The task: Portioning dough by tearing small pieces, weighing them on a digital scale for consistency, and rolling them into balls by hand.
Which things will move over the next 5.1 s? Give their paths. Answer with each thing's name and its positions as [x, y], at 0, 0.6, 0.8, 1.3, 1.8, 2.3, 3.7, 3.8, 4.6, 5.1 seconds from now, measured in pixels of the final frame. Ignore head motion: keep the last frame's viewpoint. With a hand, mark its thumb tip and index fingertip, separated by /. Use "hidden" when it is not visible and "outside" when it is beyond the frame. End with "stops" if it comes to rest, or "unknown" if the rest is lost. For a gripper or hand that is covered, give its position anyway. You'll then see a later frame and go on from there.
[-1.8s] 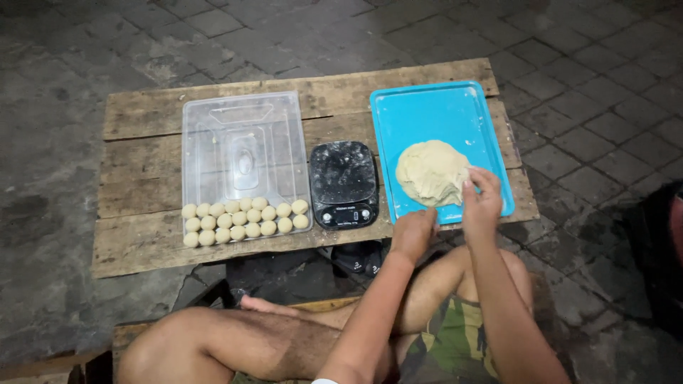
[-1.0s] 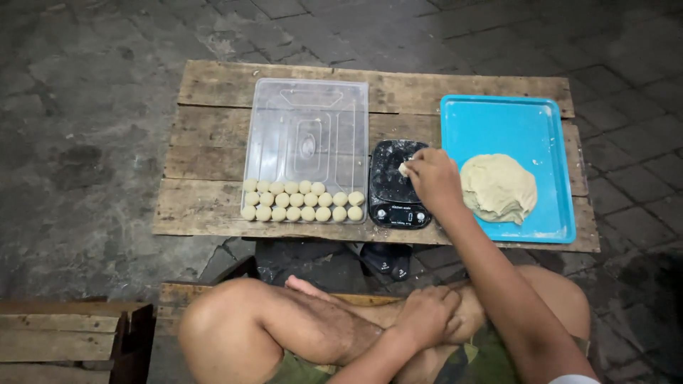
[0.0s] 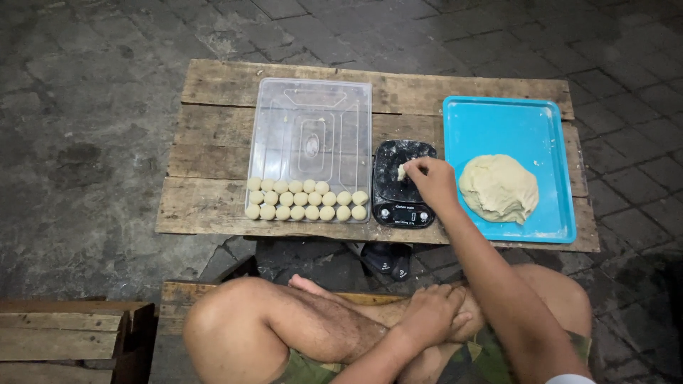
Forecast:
small dough piece: [402, 172] [408, 178] [413, 182] [414, 162] [414, 162] [410, 162] [405, 176] stops
left hand: [469, 315]/[460, 290] [469, 315]/[460, 294] [469, 314]/[460, 293] [468, 314]/[458, 293] [468, 315]/[458, 292] [470, 314]/[459, 289] [387, 205]/[379, 182] [365, 190]/[361, 162] [341, 201]/[340, 183] [336, 201]/[336, 182]
right hand: [409, 170]/[410, 169] [421, 174]/[420, 162] [419, 180]/[424, 166] [433, 165]/[431, 154] [430, 172]/[434, 152] [415, 169]/[418, 160] [519, 217]/[528, 204] [517, 218]/[529, 203] [518, 204]/[524, 202] [405, 191]/[410, 167]

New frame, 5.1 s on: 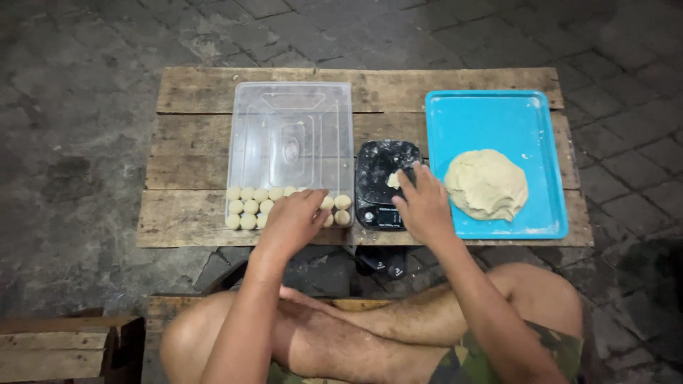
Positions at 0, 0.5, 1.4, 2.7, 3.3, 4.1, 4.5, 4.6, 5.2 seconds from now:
left hand: [326, 212]/[326, 192] [318, 198]/[317, 178] [298, 193]/[290, 176] [309, 196]/[308, 179] [309, 196]/[305, 179] [311, 197]/[307, 182] [311, 199]/[308, 183] stops
right hand: [399, 197]/[403, 173] [402, 168]/[409, 157] [505, 206]/[515, 201] [400, 179]/[411, 166] [528, 195]/[532, 187] [511, 200]/[518, 197] [514, 198]/[518, 201] [512, 198]/[514, 198] [405, 185]/[407, 186]

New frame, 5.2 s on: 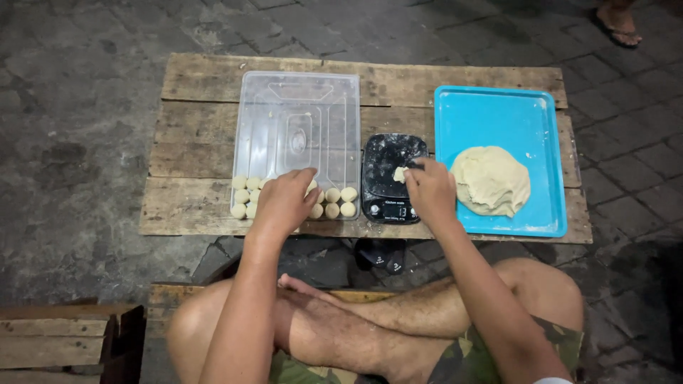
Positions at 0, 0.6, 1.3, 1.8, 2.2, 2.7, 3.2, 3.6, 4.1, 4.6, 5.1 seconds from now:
right hand: [406, 175]/[408, 177] [493, 189]/[507, 173] [509, 196]/[516, 197] [521, 188]/[521, 183] [402, 192]/[405, 166] [408, 164]/[413, 160] [504, 201]/[514, 191] [508, 197]/[513, 197] [430, 186]/[423, 177] [411, 165]/[417, 159] [502, 196]/[510, 183]

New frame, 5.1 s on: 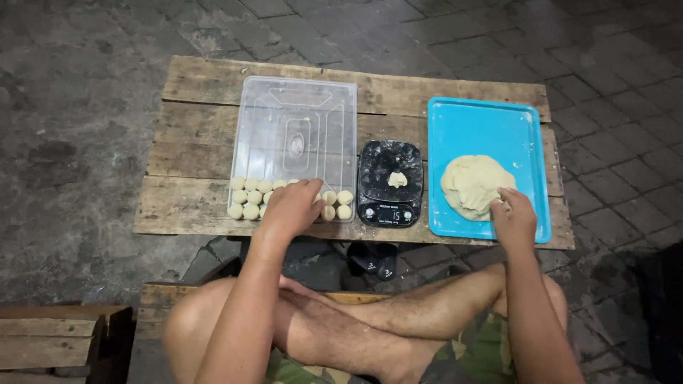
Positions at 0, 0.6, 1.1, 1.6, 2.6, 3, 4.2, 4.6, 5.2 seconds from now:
small dough piece: [398, 179] [398, 179] [399, 176] [397, 173] [407, 292] [399, 292] hidden [390, 289] [404, 295]
left hand: [320, 201]/[319, 185] [321, 202]/[319, 186] [327, 208]/[325, 194] [335, 215]/[334, 198] [373, 266]/[413, 252] [388, 298]/[377, 265] [382, 290]/[362, 259] [346, 252]/[397, 231] [382, 268]/[402, 249]
right hand: [492, 202]/[500, 190] [408, 195]/[411, 184] [401, 178]/[404, 172] [395, 175]/[396, 169] [414, 288]/[420, 229] [393, 302]/[402, 245] [382, 291]/[400, 245] [364, 267]/[389, 245] [380, 292]/[401, 251]

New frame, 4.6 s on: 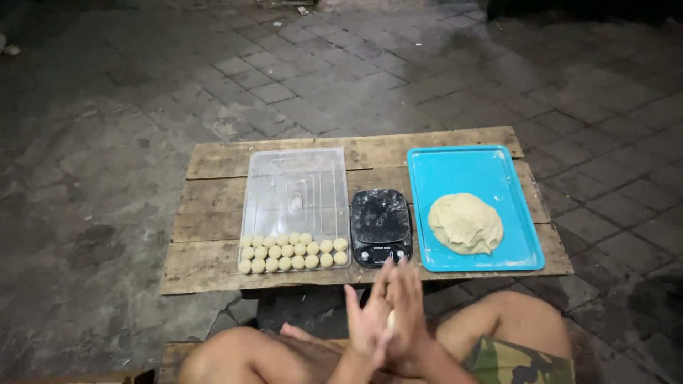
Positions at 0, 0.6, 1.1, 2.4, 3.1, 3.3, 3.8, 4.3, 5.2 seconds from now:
small dough piece: [391, 319] [403, 323] hidden [395, 329] [404, 322] hidden hidden hidden [378, 304]
left hand: [347, 285]/[392, 262] [383, 300]/[403, 282] [378, 322]/[387, 288] [382, 297]/[403, 275] [370, 291]/[408, 277] [380, 313]/[393, 289] [384, 301]/[413, 286] [368, 304]/[395, 283] [342, 269]/[382, 271]
right hand: [368, 302]/[390, 278] [378, 320]/[393, 279] [375, 353]/[387, 294] [391, 343]/[400, 282] [388, 322]/[416, 273] [379, 340]/[384, 289] [396, 354]/[400, 284] [378, 362]/[381, 317] [387, 328]/[394, 281]

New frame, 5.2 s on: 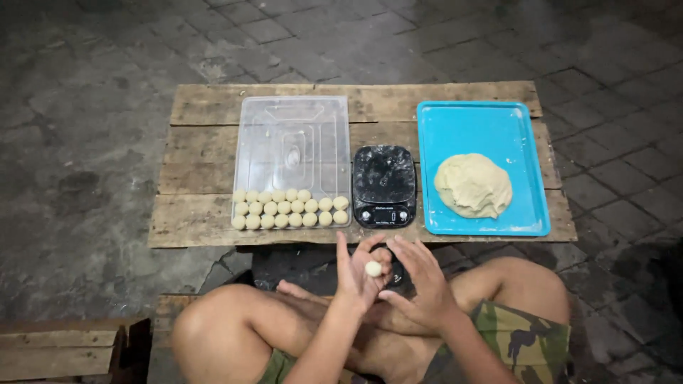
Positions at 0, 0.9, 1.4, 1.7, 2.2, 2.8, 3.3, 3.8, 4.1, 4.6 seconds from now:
small dough piece: [374, 269] [398, 261] [399, 261] [398, 260] [395, 260] [395, 260] [388, 256] [390, 258] [392, 257] [356, 215]
left hand: [337, 233]/[379, 236] [393, 254]/[398, 257] [399, 258]/[403, 258] [393, 246]/[400, 252] [403, 262]/[400, 249] [403, 262]/[402, 257] [398, 258]/[394, 249] [398, 259]/[395, 254] [397, 259]/[396, 253] [301, 225]/[280, 206]
right hand: [383, 293]/[392, 247] [394, 276]/[406, 239] [396, 276]/[413, 238] [395, 267]/[405, 243] [396, 268]/[396, 247] [396, 262]/[392, 248] [396, 268]/[393, 250] [398, 265]/[390, 250] [397, 267]/[393, 247] [353, 225]/[357, 207]

